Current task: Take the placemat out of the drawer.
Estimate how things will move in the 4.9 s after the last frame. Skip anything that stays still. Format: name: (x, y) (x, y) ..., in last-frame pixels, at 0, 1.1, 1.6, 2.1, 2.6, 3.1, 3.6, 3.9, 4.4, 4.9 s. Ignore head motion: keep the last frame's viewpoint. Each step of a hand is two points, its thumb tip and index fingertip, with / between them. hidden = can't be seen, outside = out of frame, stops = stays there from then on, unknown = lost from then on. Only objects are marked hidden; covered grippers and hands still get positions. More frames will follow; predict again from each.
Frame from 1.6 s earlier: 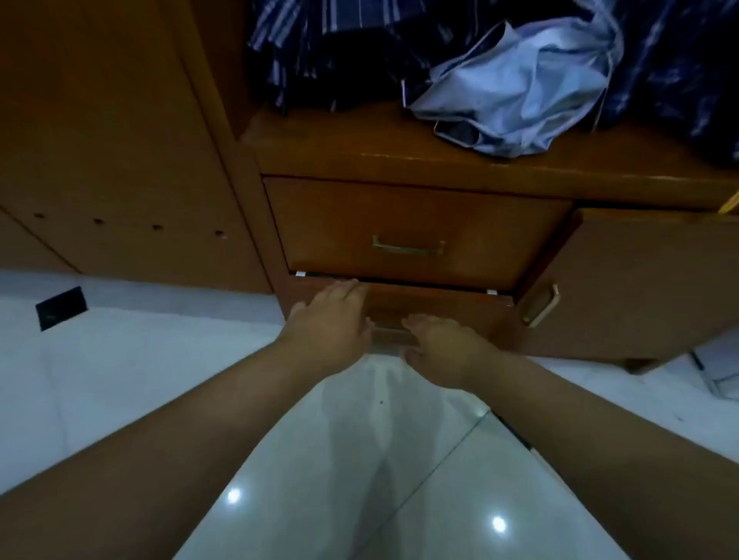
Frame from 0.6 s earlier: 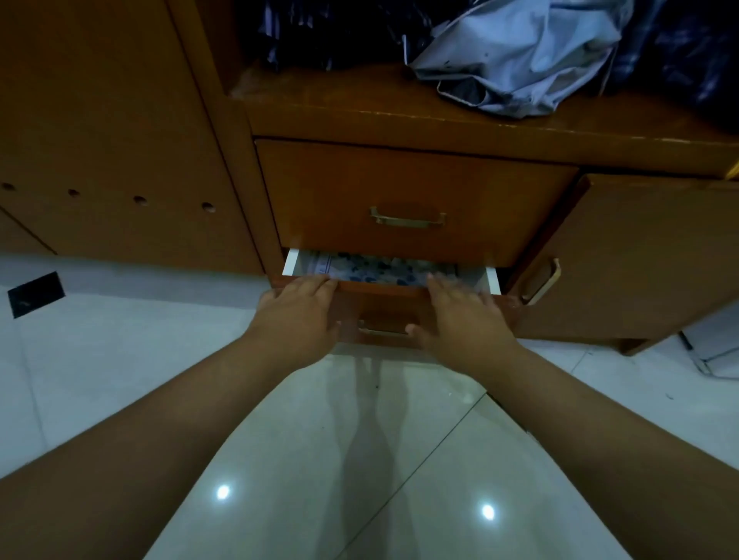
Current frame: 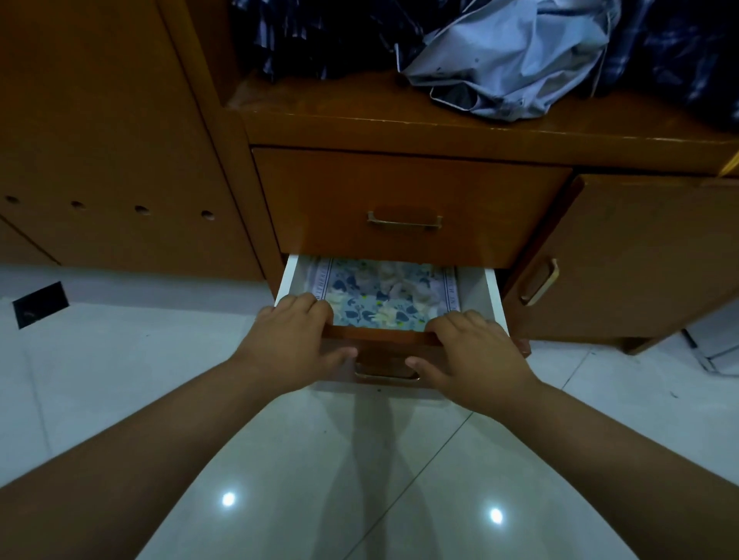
wooden drawer with brass handle: (387, 337) (390, 361) stops
blue floral placemats: (383, 296) (385, 291) (387, 302) (381, 297) (404, 261) (397, 230) (415, 193) (413, 169) hidden hidden
left hand: (356, 347)/(329, 323) (345, 323)/(343, 316) (349, 336)/(332, 325) (380, 342)/(359, 306) (344, 251)/(361, 234) (309, 220)/(309, 198) (346, 194)/(336, 183) (348, 196)/(351, 175) unknown
right hand: (408, 356)/(429, 337) (401, 328)/(416, 334) (408, 347)/(413, 351) (435, 322)/(428, 293) (462, 260)/(472, 241) (482, 220)/(493, 207) (470, 202)/(467, 185) (461, 195)/(454, 189) unknown

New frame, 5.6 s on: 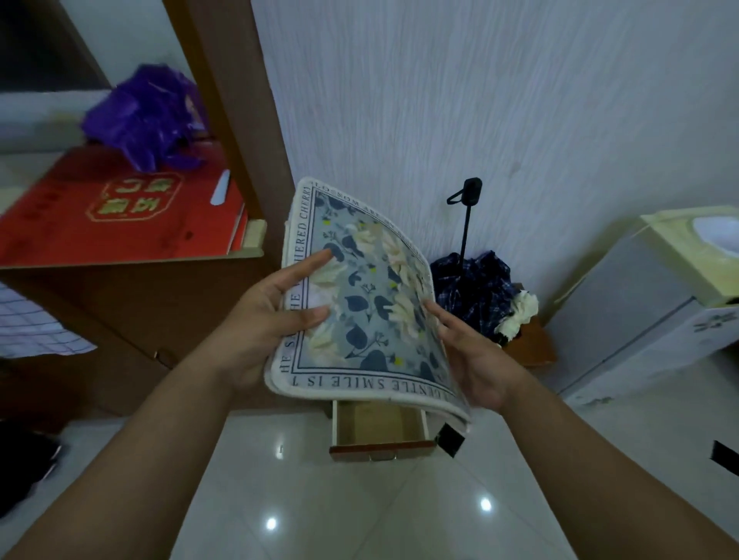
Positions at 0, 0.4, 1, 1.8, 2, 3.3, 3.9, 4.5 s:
blue floral placemats: (367, 300) (311, 298) (194, 287) hidden hidden hidden hidden hidden
left hand: (326, 316)/(334, 261) (246, 310)/(239, 260) (138, 342)/(100, 299) unknown
right hand: (433, 323)/(421, 306) (385, 304)/(383, 261) (283, 274)/(264, 239) unknown

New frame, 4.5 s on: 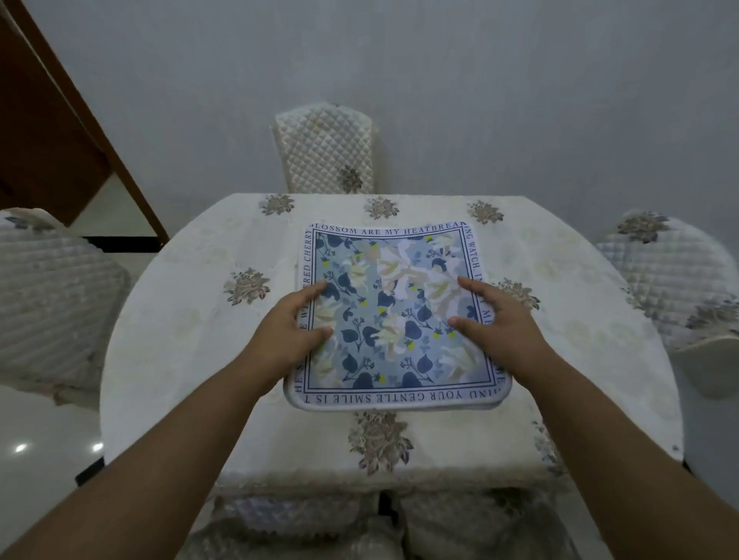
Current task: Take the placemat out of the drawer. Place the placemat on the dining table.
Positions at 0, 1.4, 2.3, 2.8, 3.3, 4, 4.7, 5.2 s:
blue floral placemats: (395, 314) (395, 289) (349, 423) hidden hidden hidden hidden hidden
left hand: (329, 325)/(326, 281) (374, 305)/(364, 284) outside unknown
right hand: (451, 319)/(459, 277) (434, 306)/(444, 290) outside unknown

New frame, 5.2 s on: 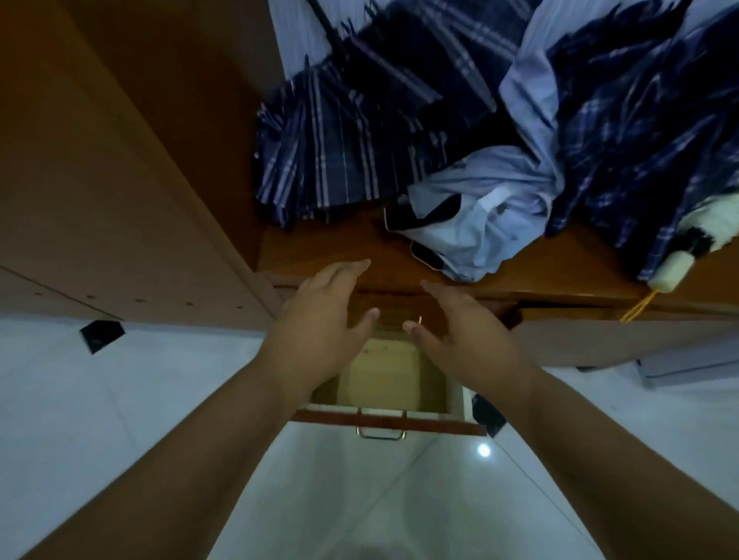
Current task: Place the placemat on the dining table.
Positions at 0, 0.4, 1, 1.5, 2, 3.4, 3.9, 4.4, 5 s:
wooden drawer with brass handle: (395, 314) (395, 314) (387, 339) (388, 367) (389, 391) stops
left hand: (378, 307)/(367, 254) (381, 352)/(376, 314) (369, 355)/(362, 336) (358, 353)/(344, 297) (350, 343)/(339, 290) (317, 315)/(317, 281) (337, 334)/(343, 315) (316, 368)/(325, 326) (317, 383)/(312, 338)
right hand: (406, 320)/(425, 274) (400, 352)/(404, 323) (390, 376)/(396, 360) (416, 380)/(431, 310) (417, 351)/(426, 302) (405, 398)/(429, 332) (443, 354)/(459, 349) (486, 363)/(478, 339) (457, 392)/(445, 355)

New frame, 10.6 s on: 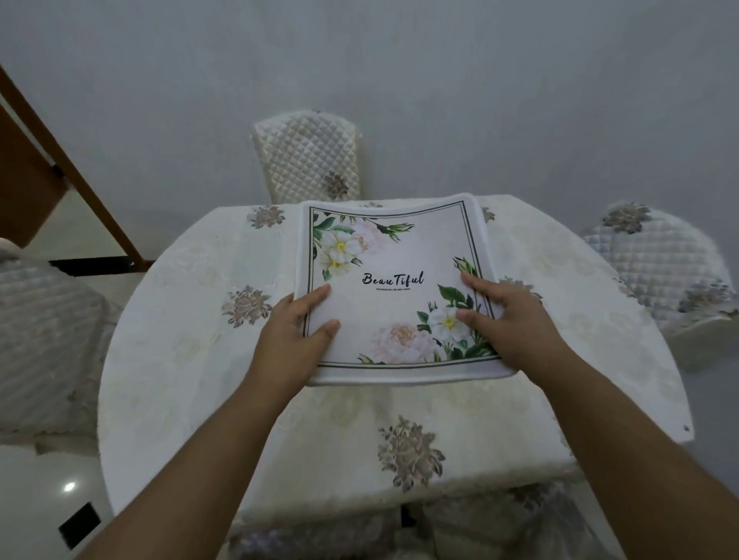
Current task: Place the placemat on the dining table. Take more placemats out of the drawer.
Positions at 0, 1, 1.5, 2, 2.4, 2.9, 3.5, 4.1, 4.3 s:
white floral 'Beautiful' placemat: (395, 289) (399, 308) (400, 305) (399, 300) (398, 301) (397, 306) (479, 375) hidden hidden
left hand: (335, 320)/(328, 286) (362, 330)/(356, 311) (379, 367)/(358, 323) (382, 334)/(346, 325) (354, 324)/(340, 315) (357, 330)/(352, 313) (386, 390)/(389, 347) outside unknown
right hand: (456, 312)/(463, 273) (437, 322)/(442, 301) (431, 358)/(454, 314) (439, 325)/(465, 313) (452, 316)/(462, 306) (437, 329)/(440, 304) (558, 443)/(584, 385) unknown

